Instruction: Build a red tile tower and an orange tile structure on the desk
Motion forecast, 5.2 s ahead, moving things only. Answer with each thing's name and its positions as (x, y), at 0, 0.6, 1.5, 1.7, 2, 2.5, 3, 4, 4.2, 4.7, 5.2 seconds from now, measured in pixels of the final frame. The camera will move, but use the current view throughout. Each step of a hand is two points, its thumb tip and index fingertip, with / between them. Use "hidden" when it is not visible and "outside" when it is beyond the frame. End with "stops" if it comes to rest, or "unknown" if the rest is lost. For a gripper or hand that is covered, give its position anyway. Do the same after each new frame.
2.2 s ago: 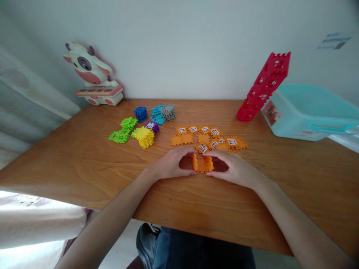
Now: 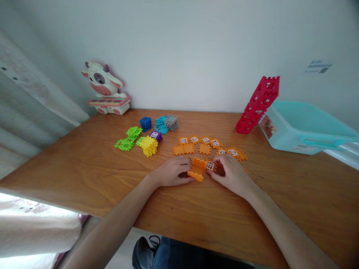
plain orange square tile: (197, 170) (201, 174) (202, 176) (203, 175) (203, 175) (203, 175) (203, 175) (204, 179) (204, 180) (205, 180) (202, 172)
plain orange square tile: (199, 163) (205, 166) (228, 150) (227, 150) (208, 163) stops
plain orange square tile: (195, 176) (197, 180) (200, 183) (199, 181) (201, 182) (191, 160) stops
orange tile with white window: (210, 166) (216, 157) (223, 156) (223, 156) (223, 156) (222, 151) (216, 157) (203, 168) (204, 169) (208, 169) (207, 162)
left hand: (194, 180)/(190, 176) (195, 181)/(195, 178) (197, 184)/(200, 183) (196, 181)/(201, 178) (196, 181)/(198, 180) (187, 163)/(188, 153) (202, 188)/(207, 185) (199, 186)/(206, 194) (199, 186)/(205, 194) (200, 187)/(207, 192) (199, 182)/(202, 183)
right hand: (209, 169)/(213, 164) (216, 164)/(210, 164) (231, 150)/(233, 158) (230, 151)/(233, 159) (212, 162)/(215, 167) (219, 158)/(216, 156) (213, 160)/(214, 154) (206, 170)/(205, 171) (205, 170)/(205, 173) (204, 171)/(200, 164) (220, 165)/(224, 155)

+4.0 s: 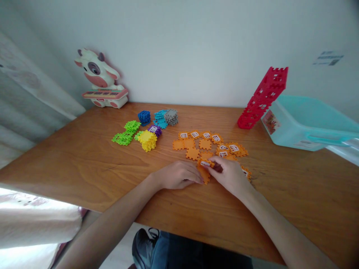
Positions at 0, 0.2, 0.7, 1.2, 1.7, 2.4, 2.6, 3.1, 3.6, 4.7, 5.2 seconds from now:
plain orange square tile: (204, 175) (205, 176) (207, 176) (205, 167) (210, 177) (208, 180) stops
orange tile with white window: (223, 154) (223, 154) (223, 154) (223, 154) (225, 152) (228, 150) (226, 151) (229, 151) (218, 153) (223, 151) (212, 157)
left hand: (199, 181)/(206, 189) (199, 181)/(206, 189) (200, 183)/(207, 188) (200, 178)/(203, 179) (201, 184)/(205, 184) (214, 169)/(214, 165) (211, 166)/(212, 165) (210, 166)/(210, 163) (211, 164)/(210, 157) (213, 167)/(208, 153) (212, 171)/(210, 170)
right hand: (206, 165)/(206, 166) (206, 166)/(205, 168) (205, 167)/(201, 159) (221, 160)/(225, 150) (224, 159)/(222, 144) (224, 150)/(228, 152) (224, 146)/(228, 151) (229, 145)/(229, 149) (219, 154)/(222, 145) (219, 153)/(215, 149) (209, 162)/(208, 158)

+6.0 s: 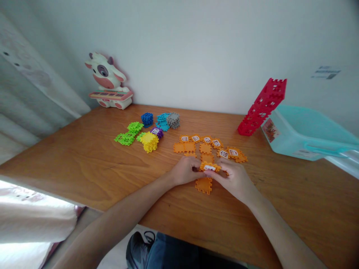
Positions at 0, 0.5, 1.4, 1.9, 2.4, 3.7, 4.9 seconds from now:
plain orange square tile: hidden hidden (193, 161) (180, 156) hidden hidden (175, 160)
orange tile with white window: (185, 139) (185, 139) (185, 139) (178, 137) (181, 138) (192, 149) (195, 140)
joined pair of plain orange tiles: (185, 148) (185, 148) (184, 146) hidden hidden (170, 148) (170, 148)
right hand: (206, 171)/(208, 173) (212, 172)/(215, 172) (216, 174)/(215, 162) (224, 166)/(222, 159) (223, 163)/(221, 155) (226, 154)/(218, 150) (201, 140)/(204, 134)

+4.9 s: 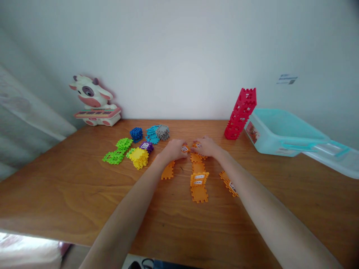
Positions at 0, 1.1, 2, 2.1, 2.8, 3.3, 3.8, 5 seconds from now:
orange tile with white window: (185, 149) hidden (187, 168) (187, 169) (186, 168) stops
orange tile with white window: hidden hidden hidden hidden (184, 163) (176, 154) (172, 155) (194, 158)
orange tile with white window: (197, 145) (207, 150) (213, 165) (212, 165) (206, 164) (201, 164) stops
orange tile with white arched window: hidden (225, 160) hidden hidden hidden (224, 161) (227, 156) (214, 157)
plain orange square tile: (196, 158) (192, 150) (187, 147) stops
left hand: (185, 152)/(185, 147) (191, 155)/(192, 150) (190, 173)/(191, 165) (190, 173)/(192, 165) (187, 168)/(189, 155) (181, 157)/(176, 149) (178, 152)/(174, 153) (203, 160)/(198, 161)
right hand: (191, 149)/(194, 143) (206, 157)/(200, 146) (209, 168)/(205, 161) (212, 170)/(204, 161) (219, 170)/(203, 169) (217, 161)/(216, 157) (216, 156)/(223, 150) (214, 157)/(213, 153)

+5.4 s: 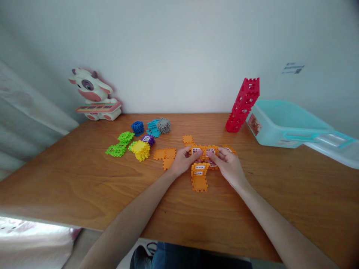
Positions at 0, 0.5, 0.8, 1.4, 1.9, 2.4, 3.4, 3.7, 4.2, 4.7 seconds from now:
plain orange square tile: (200, 184) (200, 184) (200, 184) (200, 184) (200, 184) (200, 184) (200, 184) (200, 184) (201, 187) (199, 176)
orange tile with white window: (200, 167) (200, 167) (200, 167) (200, 167) (200, 167) (200, 167) hidden hidden (200, 170) (194, 163)
orange tile with white window: (196, 151) (196, 151) (197, 152) (197, 155) (187, 146) (184, 146) (195, 166) (201, 172) (225, 146) (213, 163)
orange tile with white arched window: (210, 152) (211, 152) (212, 153) (212, 154) (200, 142) (191, 140) (214, 174) (224, 178) (243, 146) (223, 154)
left hand: (204, 152)/(201, 155) (206, 154)/(204, 154) (206, 156)/(206, 156) (208, 157)/(206, 159) (196, 146)/(194, 148) (189, 142)/(189, 143) (206, 175)/(207, 153) (205, 174)/(206, 150) (205, 178)/(211, 162) (199, 184)/(202, 168)
right hand: (207, 152)/(208, 152) (207, 152)/(207, 152) (207, 152)/(205, 153) (206, 153)/(205, 152) (214, 149)/(211, 150) (208, 165)/(204, 154) (201, 180)/(202, 157) (204, 181)/(206, 159) (230, 144)/(223, 146) (213, 165)/(211, 157)

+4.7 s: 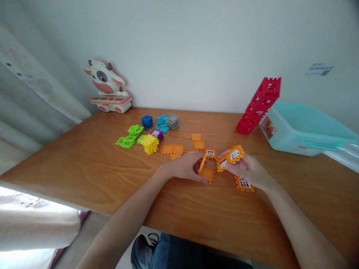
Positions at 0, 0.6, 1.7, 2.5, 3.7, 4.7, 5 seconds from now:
orange tile with white window: (201, 169) (203, 169) (203, 168) (204, 166) (205, 170) (213, 179) (208, 180)
orange tile with white window: (203, 161) (205, 162) (206, 161) (206, 159) (205, 165) (218, 181) (213, 183)
orange tile with white window: (224, 163) (219, 172) (218, 170) (216, 169) (217, 166) (213, 161) (214, 164)
orange tile with white arched window: (235, 155) (226, 165) (224, 165) (223, 163) (223, 162) (221, 162) (221, 167)
left hand: (208, 182)/(211, 167) (205, 181)/(208, 169) (205, 182)/(207, 167) (205, 179)/(205, 166) (210, 182)/(209, 163) (214, 183)/(214, 182) (214, 188)/(215, 181)
right hand: (224, 165)/(222, 157) (220, 178)/(216, 167) (217, 180)/(214, 165) (214, 176)/(212, 166) (218, 171)/(214, 159) (215, 164)/(212, 162) (212, 168)/(209, 164)

